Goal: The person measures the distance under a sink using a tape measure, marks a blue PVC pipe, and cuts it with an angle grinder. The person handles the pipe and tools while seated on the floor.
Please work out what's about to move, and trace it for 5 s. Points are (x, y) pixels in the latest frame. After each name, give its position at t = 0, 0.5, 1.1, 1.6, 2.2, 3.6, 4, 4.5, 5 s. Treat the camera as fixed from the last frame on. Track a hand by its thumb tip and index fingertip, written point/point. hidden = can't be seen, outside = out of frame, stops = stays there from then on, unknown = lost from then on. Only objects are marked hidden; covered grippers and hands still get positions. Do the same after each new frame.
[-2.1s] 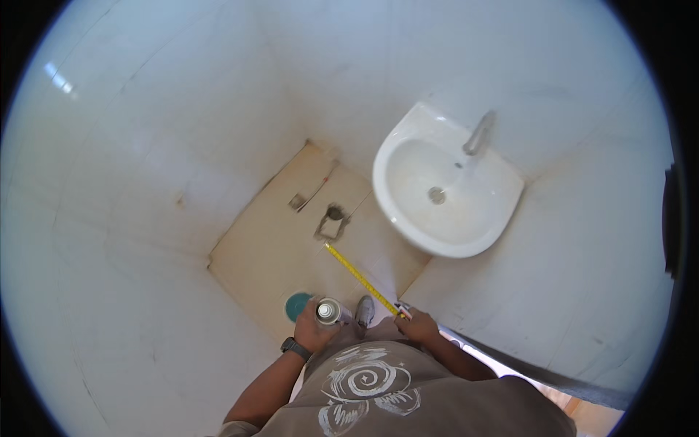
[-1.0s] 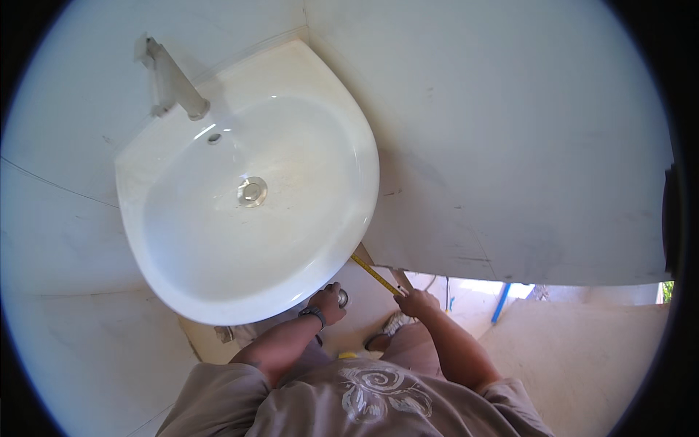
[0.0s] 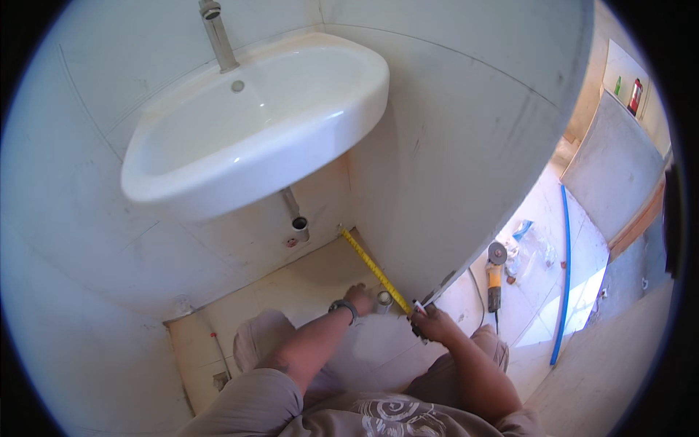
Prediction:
yellow and black tape measure: (395, 295) (397, 339) (356, 310) (348, 307) (347, 311) (359, 297) stops
white marker pen: (421, 308) (408, 301) (460, 327) hidden hidden hidden hidden hidden hidden
left hand: (374, 295)/(364, 282) (346, 264)/(356, 273) (326, 280)/(328, 288) (339, 282)/(336, 289) (352, 259)/(347, 269) (318, 223)/(305, 215) stops
right hand: (409, 317)/(419, 322) (402, 328)/(414, 322) (469, 339)/(468, 339) (465, 315)/(460, 310) (352, 303)/(354, 296) (353, 283)/(355, 290) stops

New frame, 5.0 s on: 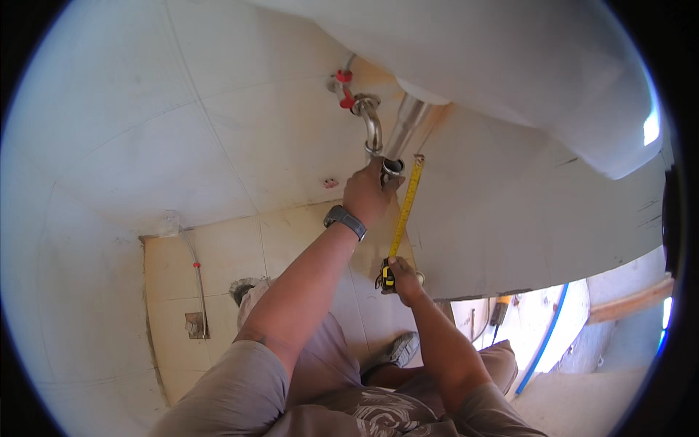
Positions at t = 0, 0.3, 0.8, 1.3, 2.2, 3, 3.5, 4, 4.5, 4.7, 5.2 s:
yellow and black tape measure: (388, 275) (388, 276) (374, 257) (375, 250) (365, 241) stops
left hand: (399, 179)/(386, 168) (391, 180)/(377, 166) (377, 185)/(366, 160) (374, 183)/(358, 159) (376, 186)/(366, 163) (374, 186)/(364, 160) (375, 187)/(366, 160) stops
right hand: (389, 257)/(383, 264) (390, 256)/(384, 262) (376, 243)/(371, 247) (374, 238)/(370, 243) (365, 232)/(362, 233) stops

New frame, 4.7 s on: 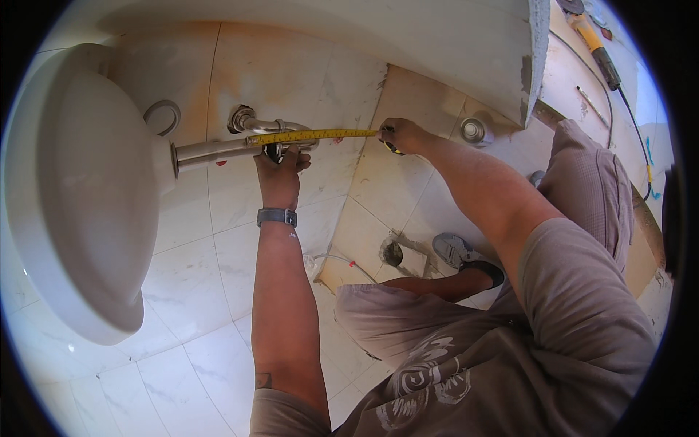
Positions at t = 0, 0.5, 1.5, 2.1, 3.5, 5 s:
yellow and black tape measure: (389, 139) (389, 139) (387, 141) (387, 141) (488, 209) (509, 213)
left hand: (293, 145)/(275, 137) (294, 144)/(272, 134) (294, 145)/(275, 136) (293, 146)/(275, 137) (453, 212)/(458, 176) (537, 176)/(513, 200)
right hand: (375, 136)/(383, 136) (375, 136)/(384, 138) (373, 138)/(382, 138) (373, 138)/(383, 139) (467, 204)/(459, 188) unknown

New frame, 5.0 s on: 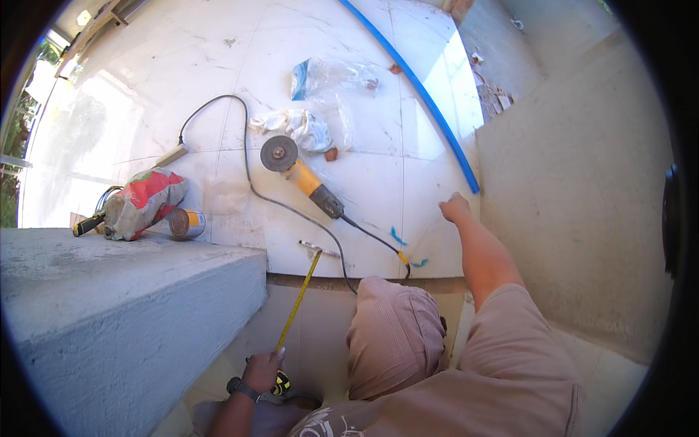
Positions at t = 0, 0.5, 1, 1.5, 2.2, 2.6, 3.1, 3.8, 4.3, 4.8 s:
yellow and black tape measure: (278, 382) (287, 384) (339, 387) (320, 423) outside outside outside (281, 429) (269, 416) (267, 414)
blue PVC pipe: (424, 93) (402, 83) (417, 222) (359, 347) (296, 406) (268, 435) outside (283, 434) (248, 436) (250, 433)
left hand: (283, 350)/(280, 368) (289, 359)/(283, 368) (324, 350)/(345, 331) (344, 413)/(351, 379) outside outside outside outside outside outside
right hand: (440, 205)/(453, 198) (438, 206)/(446, 199) (396, 356)/(421, 284) (361, 370)/(346, 344) (293, 398)/(277, 392) (269, 434)/(250, 428) outside outside/(270, 422) (272, 426)/(261, 410) (269, 424)/(257, 408)

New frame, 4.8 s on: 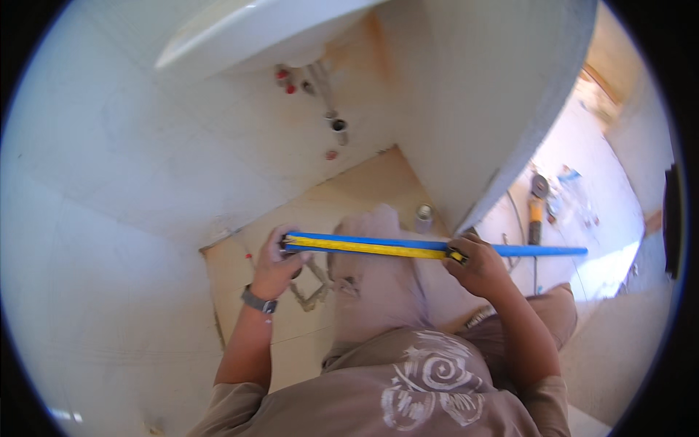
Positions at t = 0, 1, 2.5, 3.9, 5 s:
white marker pen: (509, 245) (509, 245) (493, 296) (463, 218) (454, 236)
blue PVC pipe: (442, 247) (448, 246) (471, 246) (458, 242) (457, 245)
left hand: (306, 255)/(296, 227) (440, 256)/(440, 239) (436, 265)/(435, 235) (448, 243)/(437, 241) (447, 246)/(436, 243)
right hand: (448, 263)/(453, 247) (455, 232)/(461, 244) (496, 295)/(497, 293) (462, 210)/(460, 220) (471, 234)/(465, 229)

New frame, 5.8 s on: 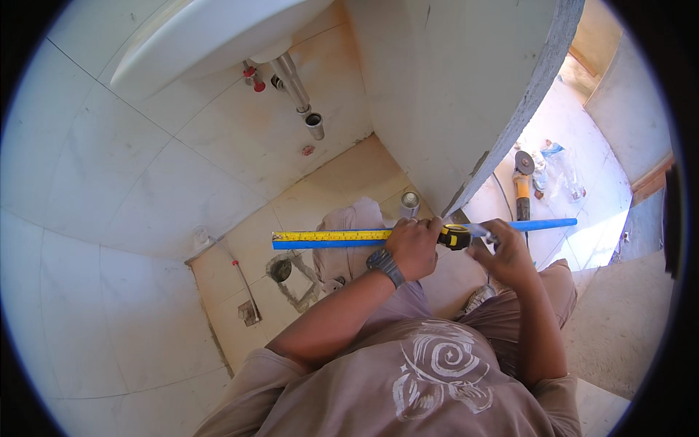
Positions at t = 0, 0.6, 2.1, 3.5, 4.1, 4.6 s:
white marker pen: (476, 231) (469, 232) (368, 264) (365, 265) (413, 235) (475, 215)
blue PVC pipe: (431, 233) (430, 234) (421, 235) (421, 234) (425, 235) (446, 231)
left hand: (431, 244)/(434, 227) (439, 239)/(435, 226) (440, 230)/(437, 227) (440, 230)/(438, 228) (441, 234)/(441, 224) (446, 239)/(442, 211)
right hand: (473, 254)/(480, 228) (471, 248)/(471, 221) (350, 265)/(344, 246) (349, 265)/(342, 246) (388, 237)/(385, 229) (480, 229)/(479, 221)

